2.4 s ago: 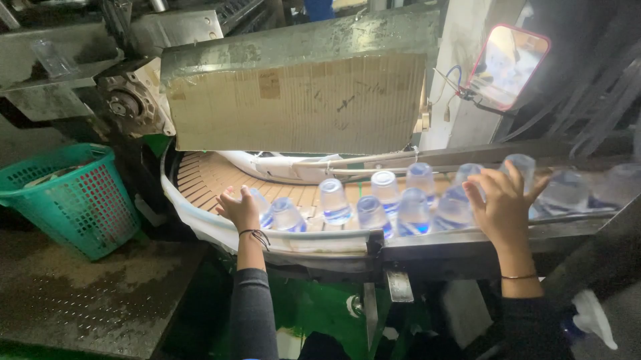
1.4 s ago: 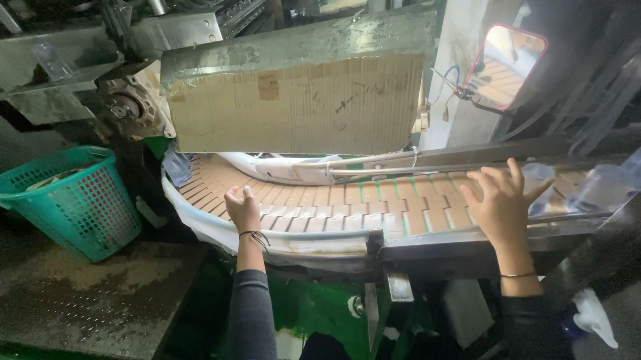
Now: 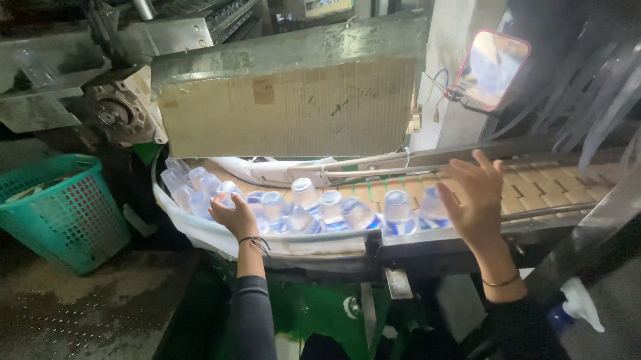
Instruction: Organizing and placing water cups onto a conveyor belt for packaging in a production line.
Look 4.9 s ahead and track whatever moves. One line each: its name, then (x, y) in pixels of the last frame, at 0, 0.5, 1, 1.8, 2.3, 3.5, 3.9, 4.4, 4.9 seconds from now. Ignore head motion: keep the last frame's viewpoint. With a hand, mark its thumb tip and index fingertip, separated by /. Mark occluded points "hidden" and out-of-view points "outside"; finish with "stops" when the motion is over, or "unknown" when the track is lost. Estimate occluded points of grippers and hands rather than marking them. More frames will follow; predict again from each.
clear plastic water cup with blue lid: hidden hidden (394, 226) (519, 231) (400, 279) (525, 167) hidden hidden hidden
left hand: (232, 196)/(224, 196) (232, 196)/(224, 194) (234, 198)/(224, 195) (233, 196)/(225, 194) (234, 198)/(226, 196) (236, 197)/(228, 197) (238, 193)/(228, 197) (243, 192)/(235, 195) (246, 192)/(245, 193)
right hand: (437, 185)/(443, 172) (474, 174)/(492, 154) (405, 241)/(397, 218) (518, 240)/(531, 211) (410, 269)/(385, 269) (538, 155)/(521, 151) (525, 161)/(510, 166) (512, 164)/(507, 175) (470, 188)/(485, 171)

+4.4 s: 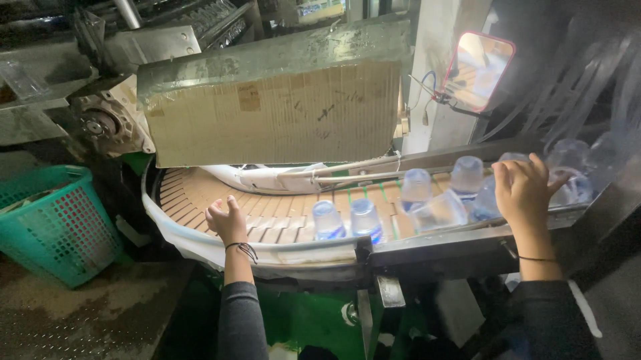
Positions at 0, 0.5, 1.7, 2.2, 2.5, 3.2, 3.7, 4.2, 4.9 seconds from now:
right hand: (501, 166)/(497, 177) (459, 191)/(475, 174) (465, 187)/(476, 180) (483, 177)/(480, 177) (467, 196)/(474, 177) (457, 200)/(471, 179) (458, 193)/(473, 176) (470, 187)/(480, 179) (465, 190)/(476, 181)

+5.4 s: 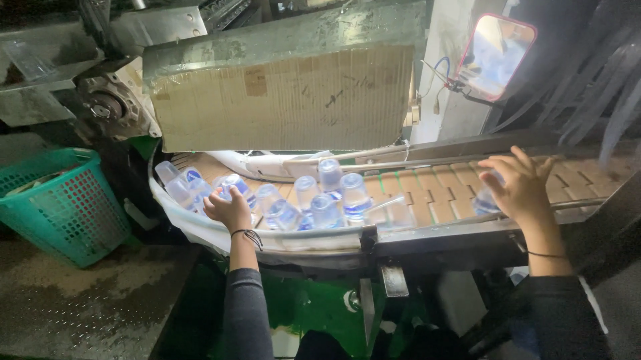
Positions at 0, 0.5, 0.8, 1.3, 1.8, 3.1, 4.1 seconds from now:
right hand: (486, 179)/(481, 167) (495, 173)/(496, 162) (494, 168)/(499, 161) (477, 180)/(489, 166) (489, 173)/(496, 166) (468, 198)/(465, 176) (483, 172)/(492, 166)

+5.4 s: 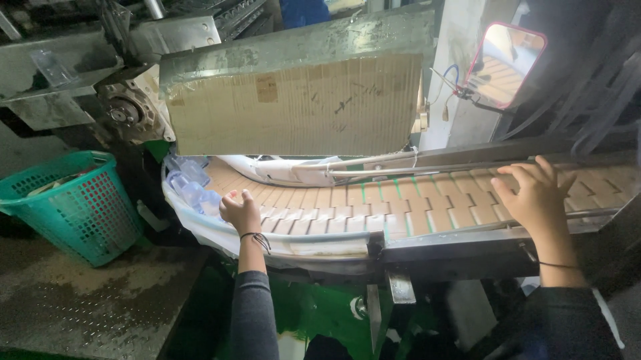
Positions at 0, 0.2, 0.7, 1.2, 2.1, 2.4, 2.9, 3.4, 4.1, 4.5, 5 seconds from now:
left hand: (244, 194)/(238, 194) (243, 194)/(232, 195) (239, 194)/(229, 194) (241, 193)/(231, 194) (247, 193)/(238, 193) (246, 192)/(239, 193) (255, 188)/(247, 182) (248, 208)/(238, 204) (241, 199)/(234, 202) (301, 191)/(306, 190) (241, 194)/(233, 196)
right hand: (495, 182)/(501, 174) (494, 182)/(501, 175) (495, 183)/(501, 178) (510, 169)/(513, 168) (485, 188)/(500, 172) (486, 195)/(498, 171) (499, 178)/(506, 176) (494, 181)/(501, 179) (513, 172)/(504, 176) (526, 167)/(512, 170) (524, 167)/(510, 175)

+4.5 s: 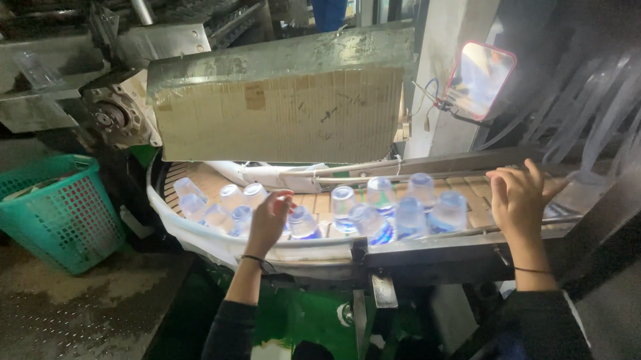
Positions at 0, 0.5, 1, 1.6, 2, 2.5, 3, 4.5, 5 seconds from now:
left hand: (287, 197)/(292, 196) (228, 200)/(219, 201) (335, 200)/(331, 193) (202, 217)/(191, 218) (215, 215)/(202, 214) (235, 206)/(226, 203) (288, 212)/(290, 207) (244, 199)/(243, 200) (247, 199)/(248, 203)
right hand: (499, 176)/(488, 179) (497, 176)/(486, 184) (468, 190)/(477, 184) (476, 181)/(481, 182) (475, 184)/(479, 188) (475, 183)/(479, 189) (470, 191)/(476, 182) stops

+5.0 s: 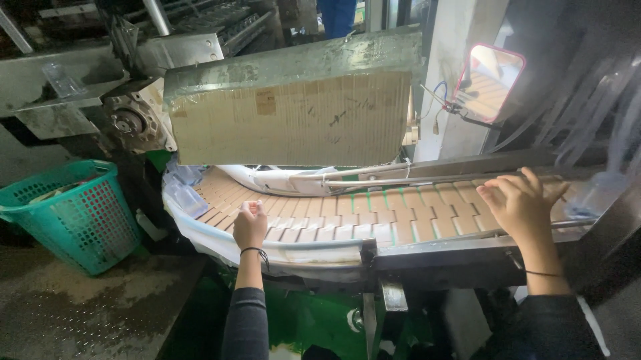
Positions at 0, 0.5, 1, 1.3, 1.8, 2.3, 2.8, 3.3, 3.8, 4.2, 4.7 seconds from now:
left hand: (258, 202)/(259, 206) (248, 205)/(248, 206) (256, 237)/(262, 237) (259, 240)/(264, 242) (262, 239)/(266, 241) (261, 242)/(266, 244) (268, 223)/(266, 224) (237, 205)/(218, 206) (230, 211)/(218, 211) (279, 224)/(278, 218) (288, 223)/(288, 218)
right hand: (478, 192)/(487, 190) (479, 193)/(485, 194) (475, 199)/(483, 191) (472, 201)/(479, 190) (488, 184)/(493, 187) (520, 145)/(538, 132) (523, 120)/(536, 105) (492, 188)/(501, 185) (486, 215)/(487, 202) (430, 232)/(421, 211) (478, 225)/(482, 201)

